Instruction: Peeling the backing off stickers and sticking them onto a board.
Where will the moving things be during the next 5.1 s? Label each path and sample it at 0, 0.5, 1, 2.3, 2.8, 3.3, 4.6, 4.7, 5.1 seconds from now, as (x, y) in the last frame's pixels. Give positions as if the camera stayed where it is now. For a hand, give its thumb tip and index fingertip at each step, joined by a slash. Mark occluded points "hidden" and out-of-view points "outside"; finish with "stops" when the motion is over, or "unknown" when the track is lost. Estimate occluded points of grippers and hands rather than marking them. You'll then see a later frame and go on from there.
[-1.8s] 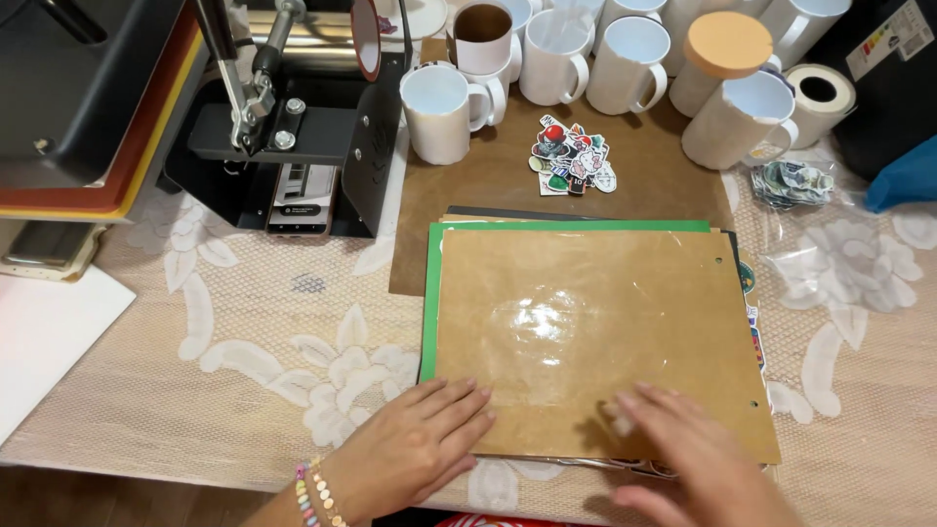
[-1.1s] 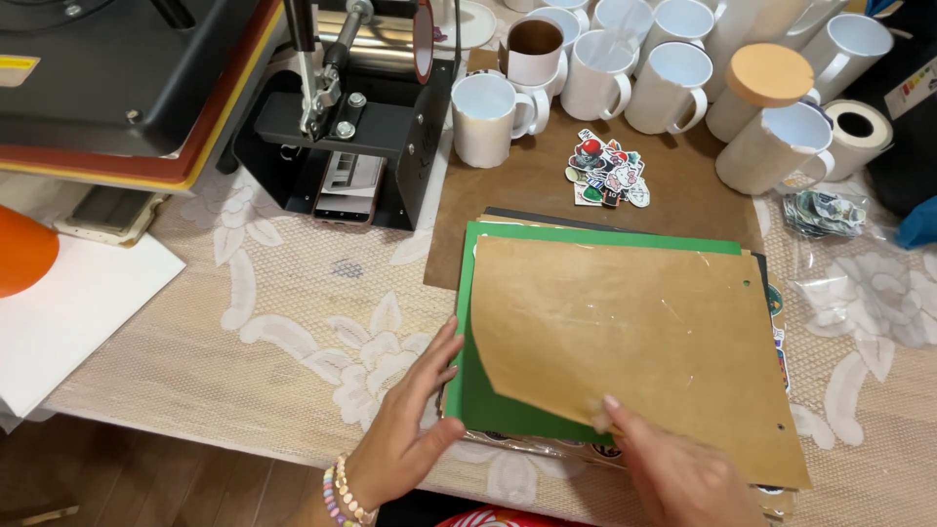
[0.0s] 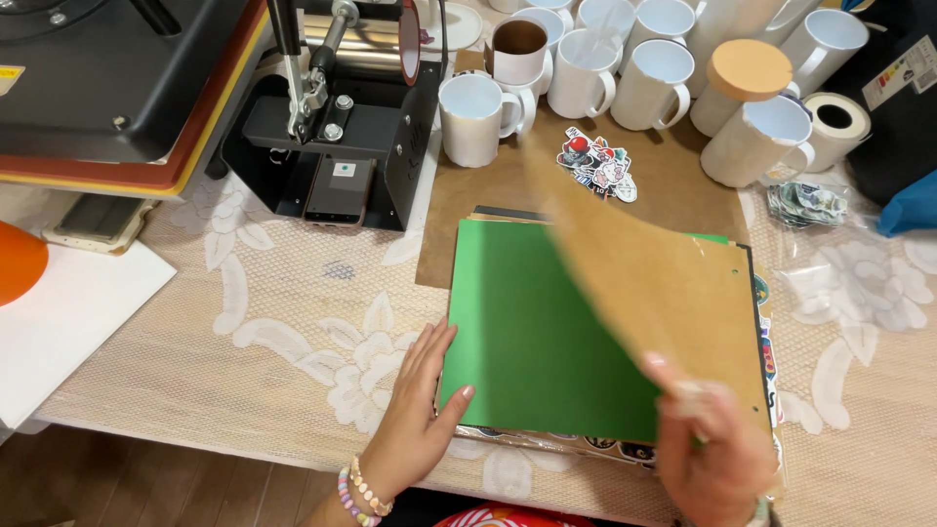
stack of plain brown and green sheets: (644, 322) (605, 337) (609, 333) stops
small wad of clear tape: (694, 401) (561, 392) (564, 397) (589, 397) (602, 392) (608, 391) (818, 357) (810, 355) (831, 362)
left hand: (469, 388)/(454, 328) (439, 381)/(445, 318) (447, 342)/(463, 302) (477, 320)/(475, 295) (387, 204)/(340, 159) (392, 202)/(352, 143) (449, 336)/(449, 318) (450, 335)/(450, 317) (374, 206)/(326, 167)
right hand: (680, 400)/(663, 407) (561, 431)/(566, 381) (560, 441)/(565, 386) (573, 434)/(595, 382) (577, 433)/(611, 382) (580, 428)/(617, 379) (760, 382)/(842, 353) (759, 383)/(833, 352) (809, 384)/(848, 359)

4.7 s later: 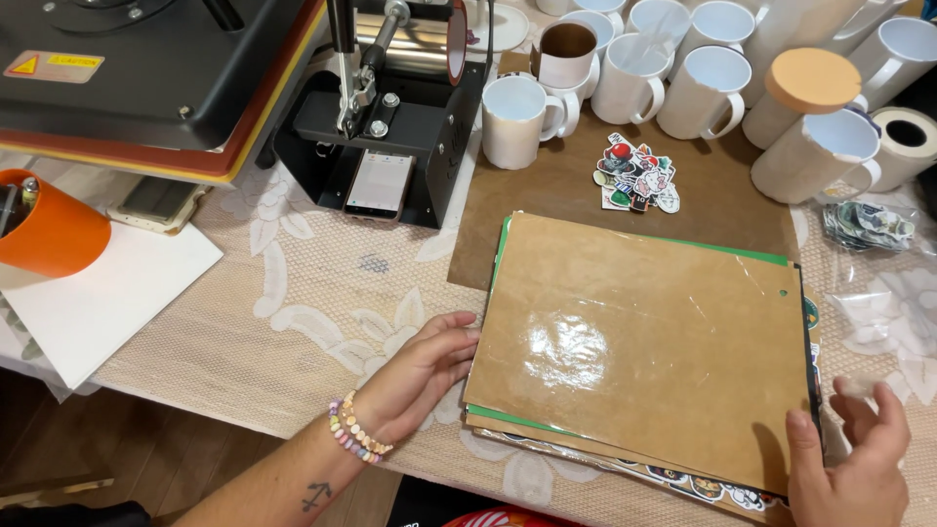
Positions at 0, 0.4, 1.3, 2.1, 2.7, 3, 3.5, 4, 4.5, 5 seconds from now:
stack of plain brown and green sheets: (644, 346) (644, 346) (644, 346) (644, 347) (651, 338) (671, 343) (724, 385) (368, 381) (312, 350) (330, 325)
small wad of clear tape: (858, 388) (882, 397) (882, 404) hidden hidden hidden hidden hidden hidden hidden
left hand: (474, 337)/(475, 319) (407, 204)/(363, 163) (425, 213)/(380, 194) (485, 324)/(489, 303) (540, 360)/(552, 325) (543, 372)/(553, 333) (517, 403)/(533, 357) (201, 394)/(232, 331) (164, 325)/(184, 300) (200, 298)/(211, 284)
right hand: (799, 413)/(885, 387) (855, 419)/(902, 395) (848, 420)/(901, 397) (806, 414)/(864, 382) (802, 414)/(862, 385) (894, 429)/(921, 396) (873, 447)/(888, 387) (565, 474)/(592, 368) (419, 409)/(463, 322) (427, 375)/(477, 311)

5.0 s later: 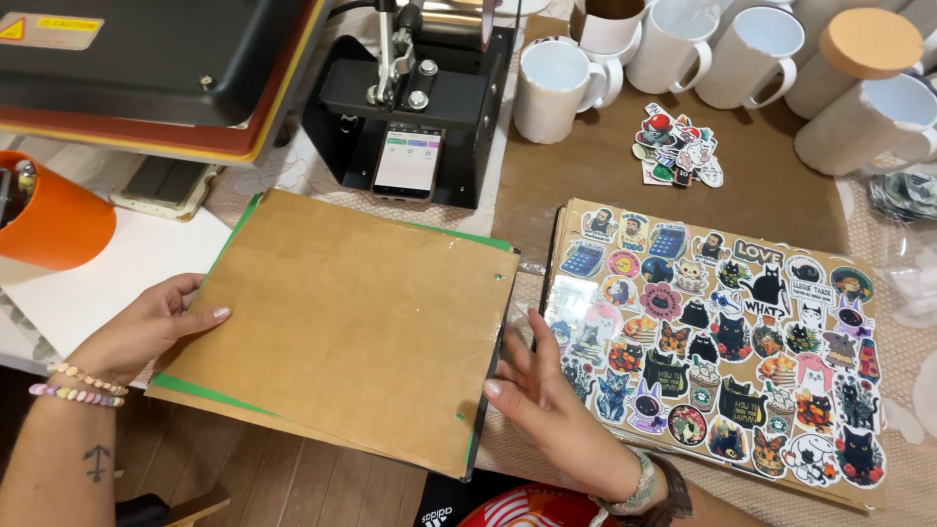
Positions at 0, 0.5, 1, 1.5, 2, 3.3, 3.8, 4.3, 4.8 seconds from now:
stack of plain brown and green sheets: (348, 325) (354, 310) (654, 246) stops
double-sided sheet of cat and cartoon stickers: (720, 346) (720, 346) (720, 346) (720, 346) (766, 352) (414, 276) (491, 324) (565, 330) (565, 330)
left hand: (225, 312)/(233, 294) (233, 303)/(234, 287) (673, 441)/(671, 436) (845, 479)/(836, 419) (907, 462)/(912, 442) (429, 410)/(424, 414) (482, 404)/(466, 393) (628, 416)/(629, 428) (766, 319)/(773, 328)
right hand: (498, 388)/(535, 313) (494, 368)/(536, 302) (829, 419)/outside outside outside outside unknown

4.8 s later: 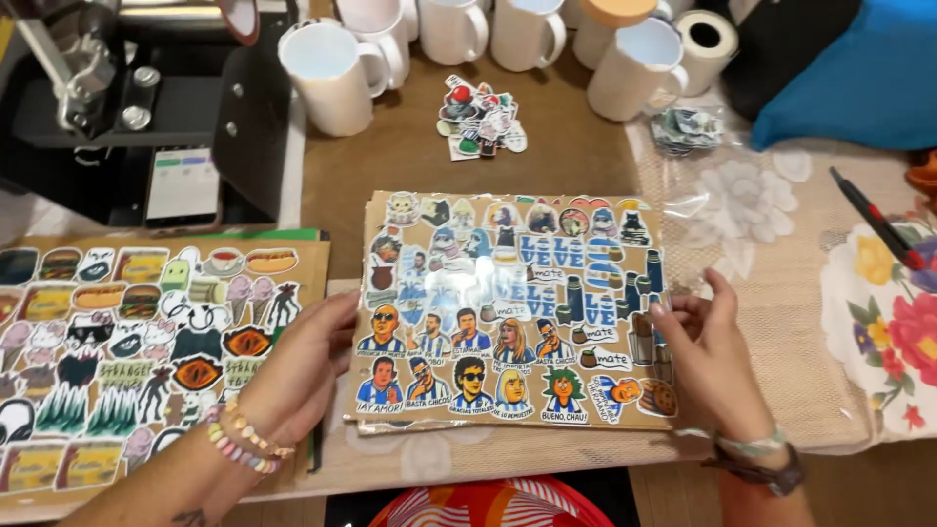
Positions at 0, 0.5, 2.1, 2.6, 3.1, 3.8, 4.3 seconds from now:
stack of plain brown and green sheets: (286, 237) (286, 237) (286, 237) (286, 237) (286, 237) (298, 219) (304, 199)
double-sided sheet of cat and cartoon stickers: (139, 359) (139, 359) (139, 359) (139, 359) (182, 365) (164, 358) (183, 342)
stack of sheets with football and mate stickers: (512, 310) (515, 329) (683, 288) (576, 290) stops
small wad of clear tape: hidden hidden hidden hidden (350, 317) (332, 301) (346, 281)
left hand: (362, 297)/(385, 302) (398, 338)/(403, 292) (572, 262)/(569, 258) outside outside outside (5, 382)/(7, 384)

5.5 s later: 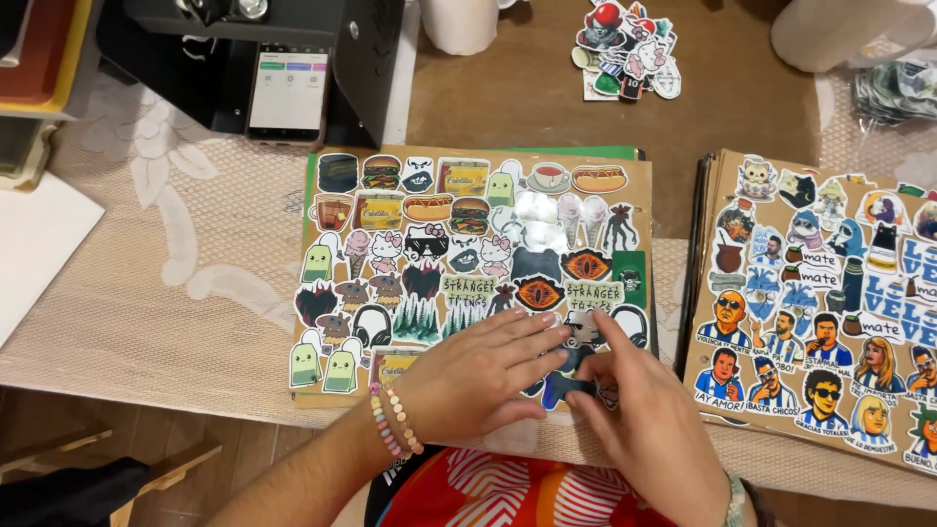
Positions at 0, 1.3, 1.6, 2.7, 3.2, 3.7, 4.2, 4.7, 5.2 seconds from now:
dark game controller sticker: (568, 389) (579, 386) (577, 378) (625, 128) (623, 35) stops
small wad of clear tape: (586, 328) (637, 462) (606, 391) (673, 368) (676, 351) (617, 321) (607, 320) (632, 334) (618, 335)
left hand: (543, 416)/(563, 357) (562, 382)/(569, 406) (562, 379)/(581, 384) (612, 144)/(608, 126) (653, 201)/(637, 179) (578, 357)/(590, 348) (582, 401)/(595, 328) (595, 434)/(600, 333) (590, 420)/(586, 319)
right hand: (570, 399)/(596, 313) (591, 437)/(667, 467) (590, 396)/(630, 392) (624, 388)/(683, 349) (650, 370)/(682, 332) (610, 371)/(628, 295) (615, 391)/(618, 304) (616, 393)/(647, 314) (594, 401)/(630, 325)

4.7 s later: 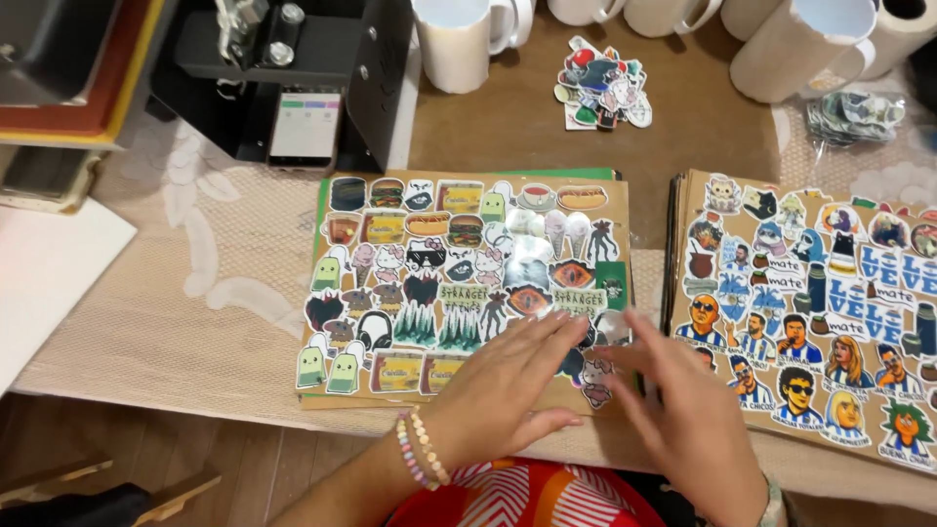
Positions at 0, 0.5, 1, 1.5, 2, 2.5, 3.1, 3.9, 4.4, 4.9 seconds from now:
pink Hello Kitty sticker: (596, 384) (596, 384) (595, 385) (601, 386) (567, 358) (570, 362) (560, 360) (548, 358) (612, 84) (626, 76)
small wad of clear tape: (615, 331) (603, 333) (628, 372) (659, 420) (617, 398) (582, 384) (660, 327) (639, 324) (610, 352) (660, 332)
left hand: (583, 422)/(584, 327) (580, 414)/(574, 320) (582, 407)/(592, 323) (574, 402)/(574, 324) (570, 376)/(579, 398) (556, 372)/(547, 402) (554, 368)/(555, 387) (545, 374)/(550, 381) (595, 107)/(585, 113) (592, 245)/(594, 220)
right hand: (603, 387)/(627, 312) (584, 396)/(613, 323) (598, 383)/(601, 308) (619, 399)/(631, 393) (584, 392)/(639, 385) (582, 389)/(593, 373) (611, 370)/(657, 302) (684, 372)/(653, 309) (580, 382)/(617, 336) (613, 360)/(676, 320)

